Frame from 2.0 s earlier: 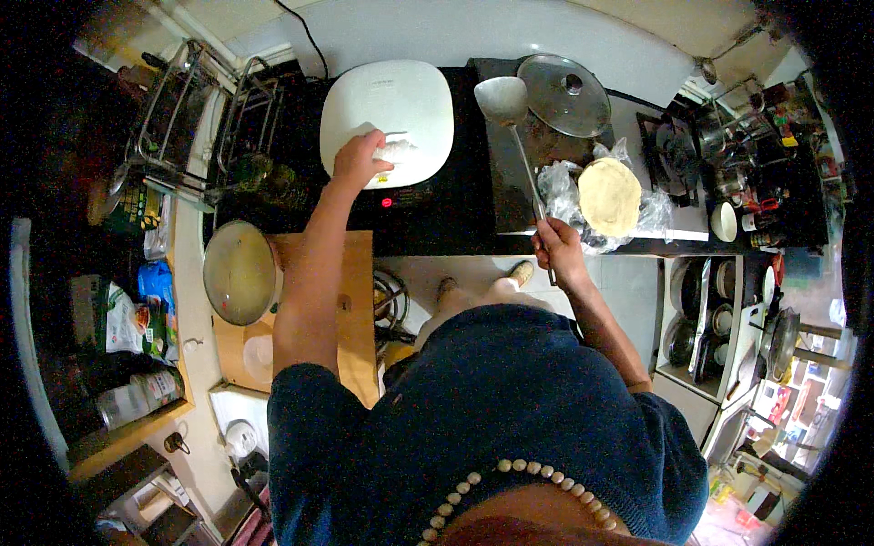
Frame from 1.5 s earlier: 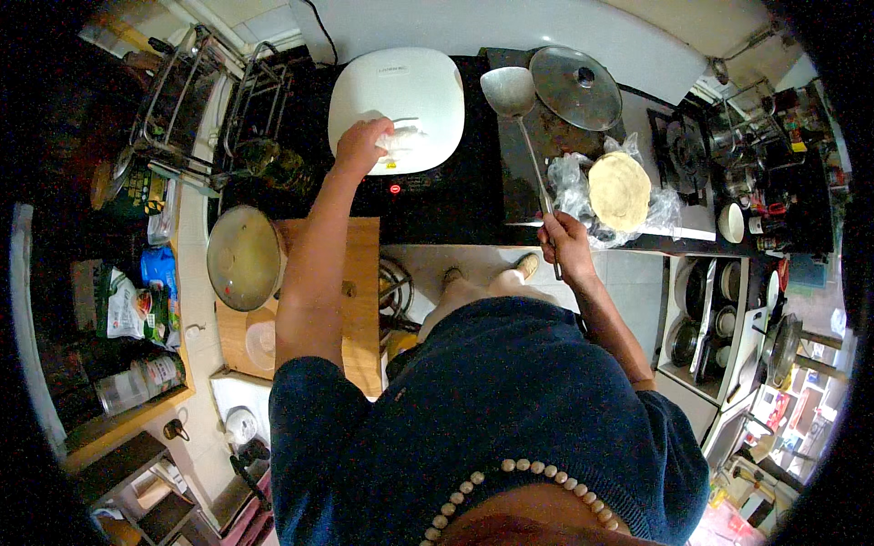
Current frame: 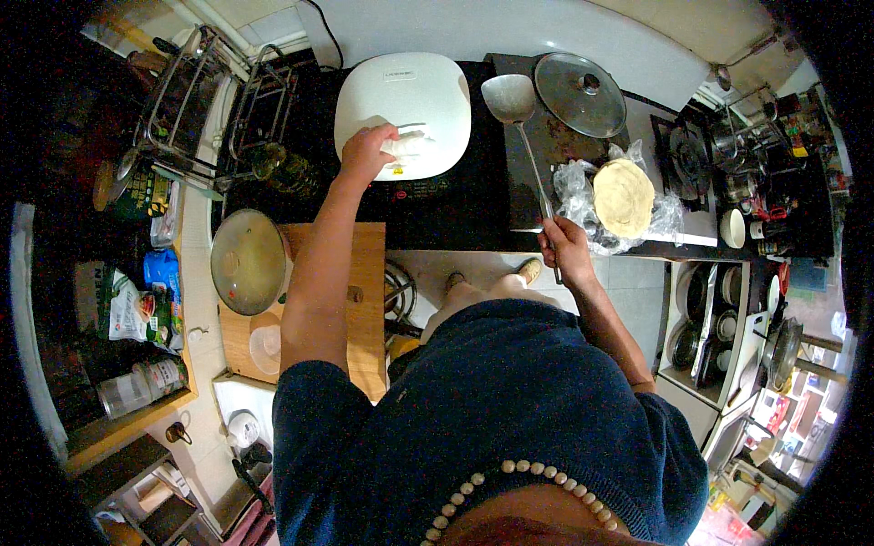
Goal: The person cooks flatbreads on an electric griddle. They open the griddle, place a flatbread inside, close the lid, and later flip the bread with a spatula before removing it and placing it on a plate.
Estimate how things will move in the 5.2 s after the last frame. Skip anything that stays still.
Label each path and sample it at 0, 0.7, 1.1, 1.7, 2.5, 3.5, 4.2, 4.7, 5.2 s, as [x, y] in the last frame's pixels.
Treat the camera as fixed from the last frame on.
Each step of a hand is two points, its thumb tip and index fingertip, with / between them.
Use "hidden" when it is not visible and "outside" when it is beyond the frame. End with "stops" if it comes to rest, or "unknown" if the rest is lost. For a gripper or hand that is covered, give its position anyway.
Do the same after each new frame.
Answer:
metal spatula: [531, 160] [530, 158] [530, 158] [530, 157] [530, 156] [529, 158] [558, 157] [593, 180] [599, 186]
left hand: [392, 157]/[394, 137] [391, 156]/[393, 138] [390, 156]/[392, 139] [391, 157]/[393, 139] [390, 156]/[392, 139] [392, 158]/[392, 139] [384, 148]/[385, 136] [385, 140]/[385, 136] [382, 140]/[383, 139]
right hand: [546, 220]/[543, 231] [546, 220]/[539, 225] [545, 220]/[543, 232] [545, 221]/[538, 224] [543, 220]/[537, 224] [543, 220]/[540, 230] [572, 221]/[568, 231] [604, 245]/[594, 246] [609, 249]/[599, 250]

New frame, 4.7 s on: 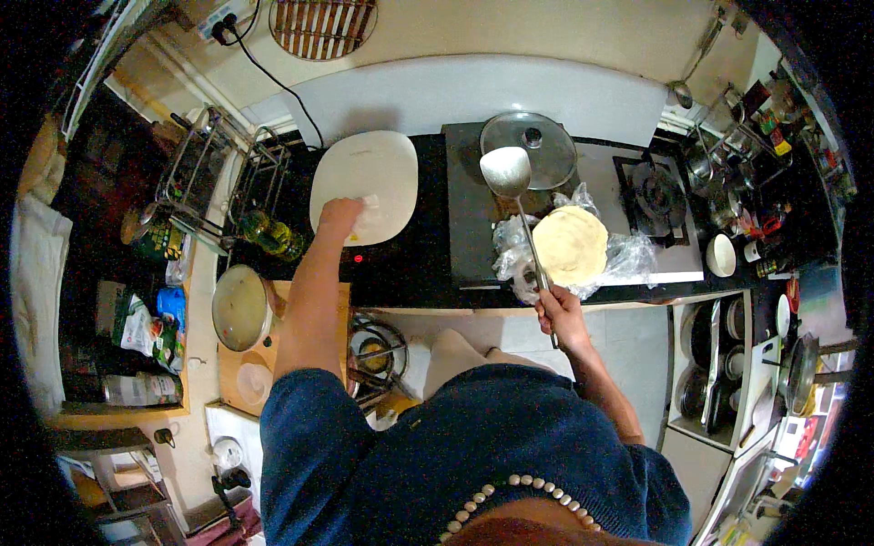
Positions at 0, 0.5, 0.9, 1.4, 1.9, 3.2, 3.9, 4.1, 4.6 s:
metal spatula: [527, 231] [535, 236] [521, 239] [514, 240] [509, 240] [462, 203] [493, 188] [510, 193] [529, 189]
white electric griddle lid: [366, 186] [363, 187] [364, 187] [365, 186] [365, 186] [367, 189] [350, 122] [356, 105] [364, 93]
left hand: [351, 211]/[352, 209] [349, 212]/[351, 211] [349, 211]/[351, 210] [348, 213]/[351, 208] [348, 213]/[350, 207] [346, 227]/[348, 211] [324, 109]/[322, 100] [321, 78]/[322, 73] [351, 40]/[344, 47]
right hand: [543, 293]/[536, 295] [550, 298]/[543, 299] [539, 300]/[540, 309] [533, 301]/[531, 308] [529, 301]/[526, 306] [480, 261]/[478, 268] [506, 249]/[503, 257] [519, 253]/[516, 258] [536, 256]/[531, 257]

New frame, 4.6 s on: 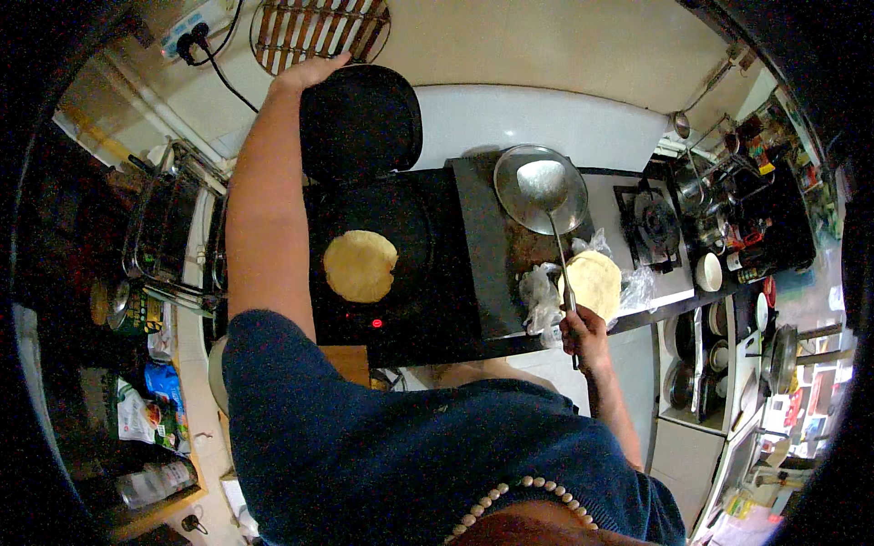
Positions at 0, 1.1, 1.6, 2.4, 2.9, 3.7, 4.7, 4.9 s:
metal spatula: [559, 243] [512, 251] [514, 249] [509, 245] [527, 246] stops
white electric griddle lid: [359, 123] [347, 143] stops
round flatbread: [361, 266] [366, 264] [363, 262] [373, 251] [377, 251] [362, 267] [367, 267] [370, 268]
left hand: [348, 59]/[335, 67] [329, 243]/[331, 243] [338, 240]/[338, 236] [315, 232]/[312, 214] [357, 237]/[359, 220] [344, 267]/[344, 235] [343, 234]/[346, 230] [347, 231]/[350, 233]
right hand: [570, 312]/[561, 311] [537, 321]/[534, 326] [536, 320]/[532, 323] [534, 314]/[530, 319] [547, 317]/[543, 324] stops

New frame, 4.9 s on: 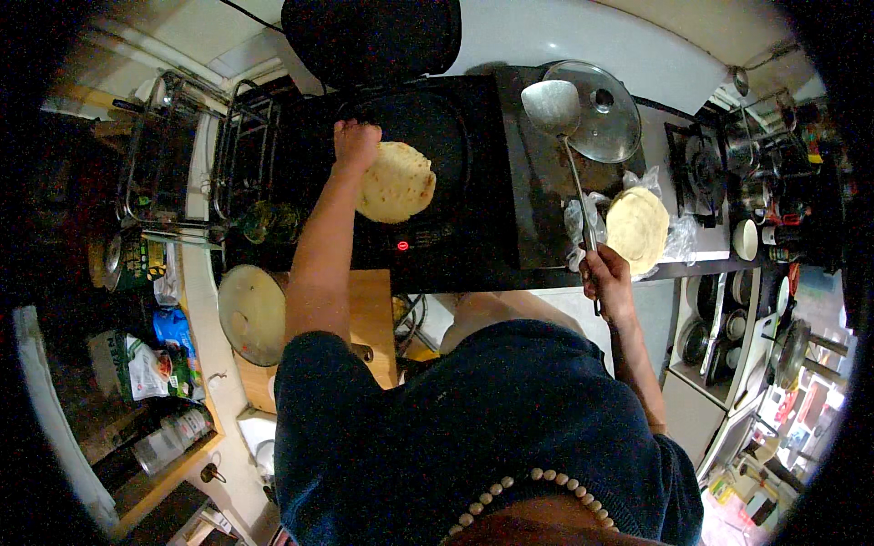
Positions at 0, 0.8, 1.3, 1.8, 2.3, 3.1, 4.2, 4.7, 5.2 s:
metal spatula: [575, 171] [560, 152] [557, 152] [465, 138] [449, 151] [408, 159] [256, 279] [255, 274] [294, 242]
white electric griddle lid: [371, 37] [371, 37] [371, 37] [371, 37] [371, 37] [371, 37] [382, 29] [397, 147] [395, 149]
round flatbread: [395, 182] [370, 154] [390, 174] [390, 174] [390, 174] [390, 174] [390, 174] hidden hidden
left hand: [368, 141]/[372, 143] [366, 145]/[359, 132] [320, 125]/[314, 127] [292, 224]/[290, 217] [274, 257]/[276, 244] [462, 244]/[458, 213] [345, 336]/[334, 329] [337, 338]/[325, 330] [381, 310]/[383, 301]
right hand: [590, 253]/[584, 257] [583, 231]/[578, 239] [584, 234]/[579, 222] [531, 187]/[524, 161] [516, 191]/[508, 168] [484, 239]/[475, 236] outside [427, 178]/[412, 160] [410, 248]/[409, 224]

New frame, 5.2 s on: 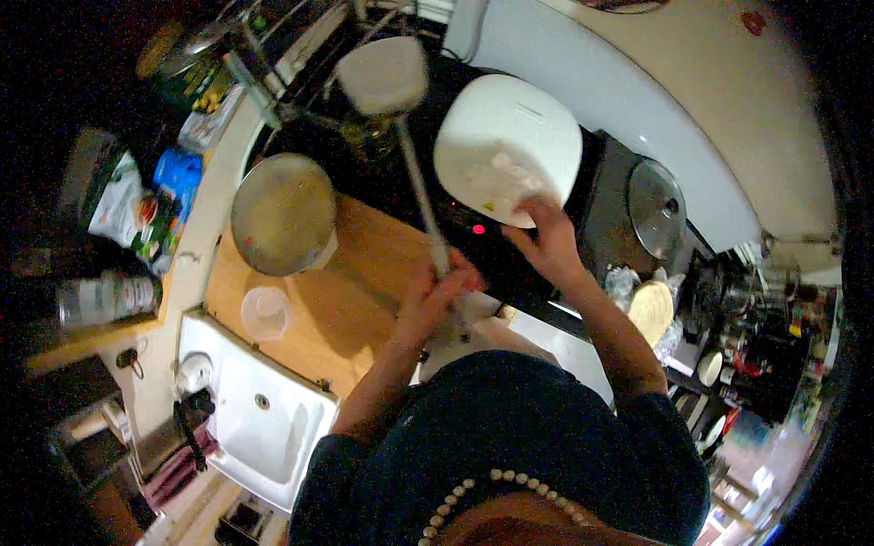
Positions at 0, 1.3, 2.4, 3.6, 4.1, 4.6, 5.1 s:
metal spatula: [412, 164] [701, 343] [669, 278] [663, 283] [662, 290] [656, 282] [650, 278]
left hand: [463, 274]/[466, 267] [603, 329]/[605, 325] [536, 309]/[541, 301] [536, 293]/[536, 291] [530, 292]/[536, 278] [535, 290]/[534, 277] [528, 287]/[529, 280]
right hand: [505, 235]/[513, 214] [662, 385]/[653, 391] [634, 346]/[622, 355] [626, 348]/[609, 355] [628, 350]/[608, 356] [623, 345]/[604, 353] [618, 342]/[600, 350]

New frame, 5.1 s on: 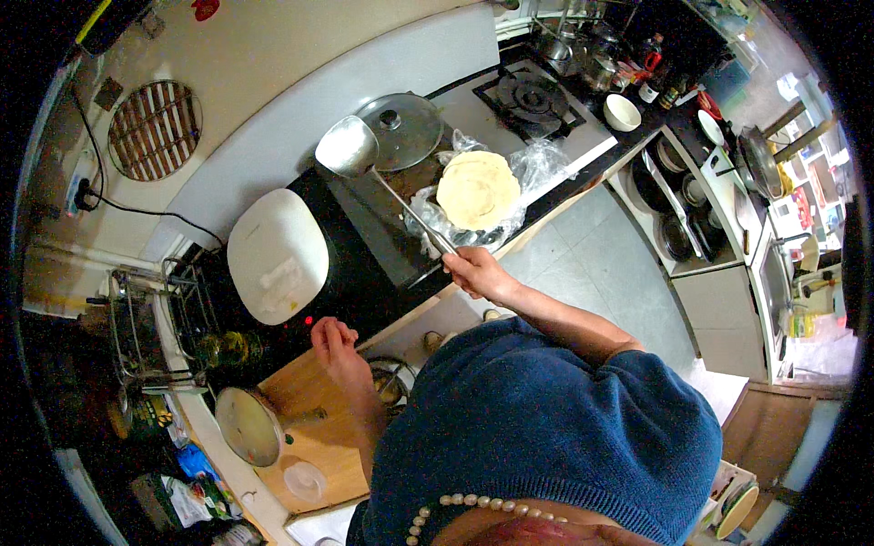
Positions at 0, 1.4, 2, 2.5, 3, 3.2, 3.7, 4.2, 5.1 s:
metal spatula: [396, 197] [390, 199] [388, 202] [385, 205] [386, 205] [383, 206] [382, 205] [373, 207] [370, 207]
right hand: [446, 256]/[450, 275] [447, 256]/[451, 272] [443, 257]/[449, 274] [442, 258]/[447, 276] [442, 259]/[448, 276] [440, 260]/[445, 277] [438, 259]/[444, 276] [432, 260]/[438, 276] [428, 257]/[434, 273]

